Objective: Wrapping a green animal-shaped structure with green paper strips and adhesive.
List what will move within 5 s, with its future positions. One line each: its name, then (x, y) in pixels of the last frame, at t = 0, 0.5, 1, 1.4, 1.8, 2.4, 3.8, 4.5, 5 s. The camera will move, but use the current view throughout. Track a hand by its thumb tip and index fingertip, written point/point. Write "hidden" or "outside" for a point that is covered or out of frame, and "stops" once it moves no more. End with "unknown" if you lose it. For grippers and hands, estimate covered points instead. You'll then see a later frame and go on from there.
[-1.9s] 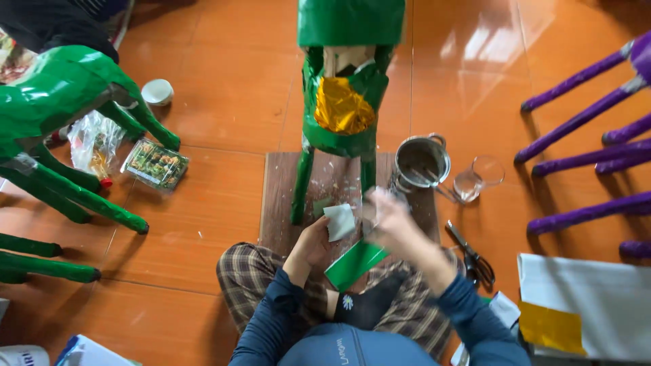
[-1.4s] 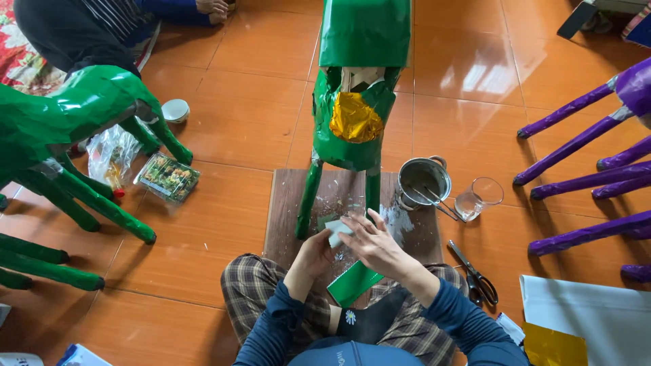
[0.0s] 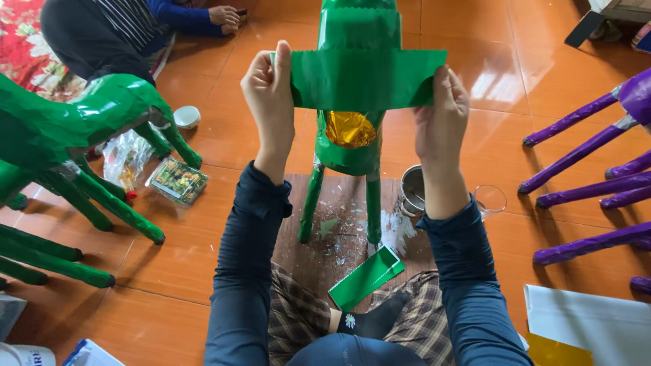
green paper horse figure with gold muzzle: (351, 122) (348, 106) (347, 103) (347, 107) (347, 112) (343, 121) (352, 193) stops
green paper strip with white back: (361, 79) (350, 72) (345, 74) (345, 77) (347, 80) (343, 88) hidden hidden hidden
green paper strip with white back: hidden hidden hidden hidden hidden hidden (379, 294) (377, 295) (343, 233)
stack of green paper strips: (366, 278) (366, 278) (366, 278) (366, 278) (366, 278) (366, 278) (380, 292) (389, 287) (380, 291)
left hand: (282, 48)/(289, 75) (292, 34)/(303, 56) (299, 34)/(314, 50) (318, 43)/(319, 49) (323, 55)/(312, 37) (329, 105)/(319, 81) (358, 299)/(361, 295) (369, 294)/(366, 298) (348, 245)/(350, 230)
right hand: (444, 70)/(431, 80) (406, 56)/(390, 66) (401, 59)/(390, 74) (398, 63)/(386, 67) (389, 74)/(403, 46) (365, 105)/(383, 74) (400, 279)/(404, 268) (402, 281)/(408, 275) (405, 272)/(407, 254)

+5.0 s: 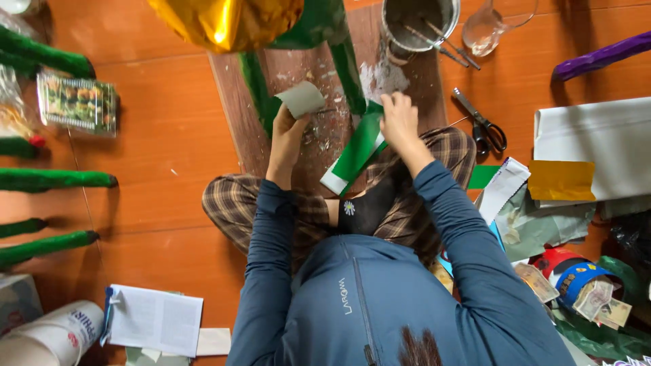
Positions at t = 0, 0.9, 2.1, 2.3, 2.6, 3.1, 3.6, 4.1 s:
green paper strip with white back: (296, 102) (312, 128) (320, 128) (319, 128) (308, 120) (311, 119) (310, 123) (309, 126)
thin glue brush: (437, 47) (398, 65) (302, 125) (284, 115) (299, 151) (324, 176) (296, 107) (295, 110)
left hand: (307, 115)/(303, 94) (317, 154)/(303, 156) (330, 150)/(329, 145) (326, 150)/(325, 147) (317, 140)/(314, 141) (312, 139)/(312, 143) (313, 143)/(308, 148) (313, 145)/(307, 149)
right hand: (382, 119)/(383, 97) (405, 96)/(404, 85) (357, 140)/(340, 129) (333, 125)/(321, 117) (351, 166)/(342, 158) (367, 191)/(356, 181) (331, 127)/(320, 114) (326, 128)/(315, 118)

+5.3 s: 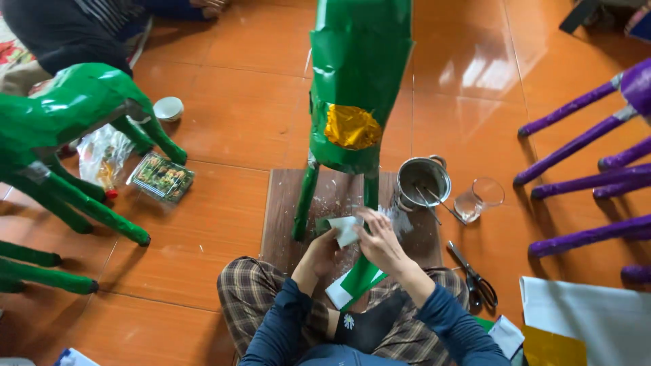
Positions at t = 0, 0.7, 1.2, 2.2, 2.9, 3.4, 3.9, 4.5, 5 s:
green paper horse figure with gold muzzle: (353, 112) (353, 112) (353, 112) (374, 86) (356, 89) (362, 86) (370, 101) (371, 105) (378, 95)
green paper strip with white back: (344, 229) (360, 161) (363, 68) (359, 73) (351, 71) (364, 59) (382, 76) (393, 74) (382, 73)
left hand: (332, 225)/(344, 232) (307, 160)/(305, 141) (302, 62)/(305, 66) (333, 51)/(315, 31) (336, 57)/(324, 38) (322, 68)/(325, 49) (348, 59)/(350, 31) (351, 54)/(348, 25) (328, 39)/(372, 35)
right hand: (363, 236)/(352, 227) (435, 184)/(431, 187) (445, 83)/(424, 78) (392, 66)/(379, 71) (370, 67)/(359, 67) (389, 83)/(380, 65) (423, 71)/(398, 47) (446, 66)/(405, 42) (445, 56)/(405, 45)

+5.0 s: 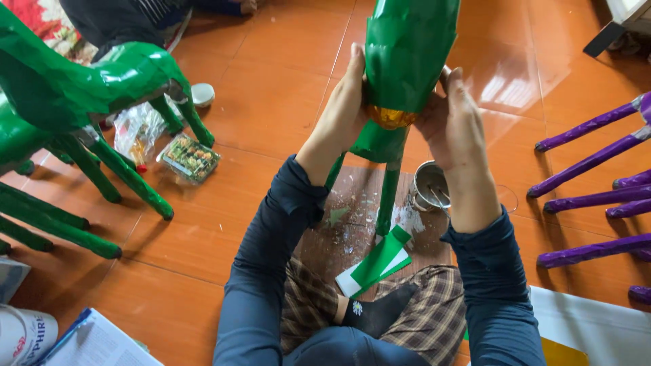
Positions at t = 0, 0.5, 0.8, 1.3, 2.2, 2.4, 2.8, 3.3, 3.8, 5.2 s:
green paper horse figure with gold muzzle: (395, 102) (393, 97) (389, 99) (389, 95) (389, 117) (389, 125) (380, 116) (375, 118) (382, 128) (374, 167)
green paper strip with white back: (400, 84) (399, 80) (397, 81) (398, 79) (402, 94) (402, 102) hidden hidden hidden hidden
left hand: (354, 49)/(394, 50) (379, 90)/(382, 65) (373, 81)/(378, 59) (358, 55)/(378, 39) (366, 75)/(380, 78) (364, 80)/(370, 95) (300, 122)/(309, 114) (332, 218)/(331, 209) (329, 225)/(325, 205) (321, 239)/(311, 216)
right hand: (459, 73)/(423, 61) (402, 102)/(457, 64) (400, 105)/(454, 66) (405, 105)/(457, 65) (460, 88)/(432, 58) (459, 97)/(435, 68) (423, 146)/(428, 125) (371, 192)/(378, 175) (316, 210)/(336, 188) (425, 250)/(419, 233)

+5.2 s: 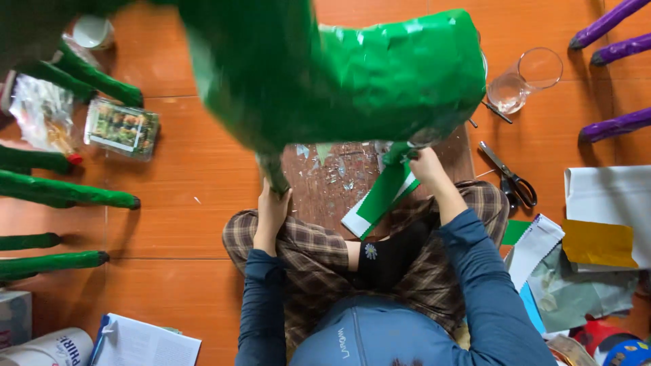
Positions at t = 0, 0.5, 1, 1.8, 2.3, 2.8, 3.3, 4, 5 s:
green paper horse figure with gold muzzle: (331, 86) (291, 115) (291, 127) (330, 91) (347, 80) (344, 91) (341, 75) (232, 56) (198, 127)
left hand: (295, 191)/(276, 171) (281, 202)/(269, 198) (275, 217)/(260, 199) (275, 208)/(257, 197) (292, 188)/(269, 174) (290, 186)/(277, 174) (285, 183)/(254, 165) (245, 181)/(231, 169) (232, 235)/(223, 232)
right hand: (409, 167)/(400, 149) (412, 130)/(405, 113) (437, 137)/(429, 122) (344, 113)/(335, 107) (391, 167)/(401, 143) (377, 161)/(390, 146) (375, 162)/(388, 145) (289, 110)/(293, 115) (326, 229)/(327, 228)

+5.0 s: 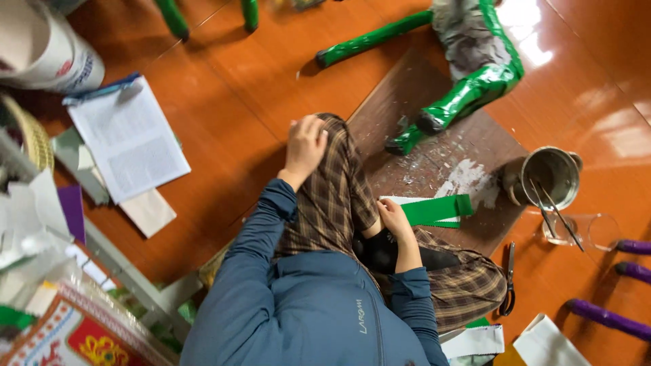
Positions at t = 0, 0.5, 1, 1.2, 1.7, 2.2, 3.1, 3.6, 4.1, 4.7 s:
printed booklet with blue spine: (127, 137) (127, 137) (127, 137) (138, 140) (134, 139) (175, 86) (281, 184) (307, 183) (219, 184) (199, 157)
loose printed page: hidden hidden hidden hidden hidden hidden (264, 129) (164, 64) (258, 6) (294, 134)
left hand: (327, 130)/(325, 121) (234, 181)/(226, 173) (185, 149)/(172, 158) (177, 153)/(172, 156) (116, 129)/(106, 123) (100, 27)/(107, 28) (230, 71)/(228, 75) (29, 2)/(32, 2) (221, 85)/(210, 75) (257, 203)/(264, 189)
right hand: (375, 202)/(374, 202) (375, 200)/(373, 196) (377, 201)/(376, 198) (376, 203)/(376, 199) (365, 201)/(365, 198) (334, 175)/(335, 152) (291, 208)/(299, 224) (361, 222)/(356, 220) (283, 182)/(275, 175) (298, 170)/(305, 132)

